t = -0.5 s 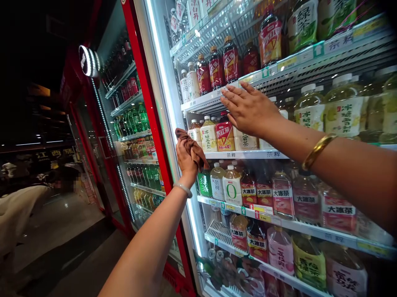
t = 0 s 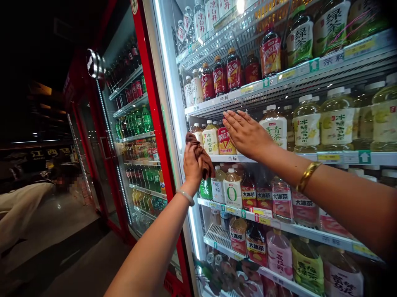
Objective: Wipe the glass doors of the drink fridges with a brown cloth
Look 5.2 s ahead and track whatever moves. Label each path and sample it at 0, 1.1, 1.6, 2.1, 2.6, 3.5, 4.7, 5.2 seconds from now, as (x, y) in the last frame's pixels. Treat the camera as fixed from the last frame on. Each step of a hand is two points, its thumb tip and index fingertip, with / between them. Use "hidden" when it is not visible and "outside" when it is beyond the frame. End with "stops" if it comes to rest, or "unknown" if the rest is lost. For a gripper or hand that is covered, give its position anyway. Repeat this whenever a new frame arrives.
brown cloth: (202, 155) (249, 171) (272, 167) (289, 164) (313, 157) outside outside outside
left hand: (199, 155)/(197, 143) (243, 170)/(248, 158) (267, 171)/(280, 159) (288, 165)/(298, 149) (316, 163)/(321, 146) outside outside outside
right hand: (231, 135)/(222, 120) (254, 162)/(246, 146) (293, 166)/(286, 144) (336, 171)/(331, 148) (346, 173)/(348, 148) outside outside outside

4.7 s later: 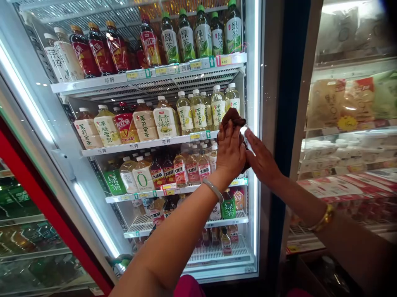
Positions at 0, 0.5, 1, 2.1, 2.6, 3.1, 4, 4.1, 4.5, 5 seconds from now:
brown cloth: (236, 134) (248, 142) (256, 146) (230, 164) (202, 171) (203, 182) (191, 173) (189, 169) (197, 175) (193, 179)
left hand: (240, 143)/(241, 125) (244, 158)/(249, 141) (229, 165)/(225, 146) (220, 178)/(220, 158) (193, 175)/(189, 160) (194, 184)/(192, 168) (200, 191)/(196, 172) (202, 188)/(193, 169) (205, 186)/(200, 173) (196, 188)/(192, 173)
right hand: (248, 150)/(246, 129) (251, 150)/(249, 137) (254, 153)/(250, 144) (237, 178)/(229, 164) (210, 183)/(204, 169) (207, 193)/(204, 182) (205, 187)/(201, 173) (202, 186)/(200, 171) (212, 184)/(211, 169) (207, 188)/(209, 173)

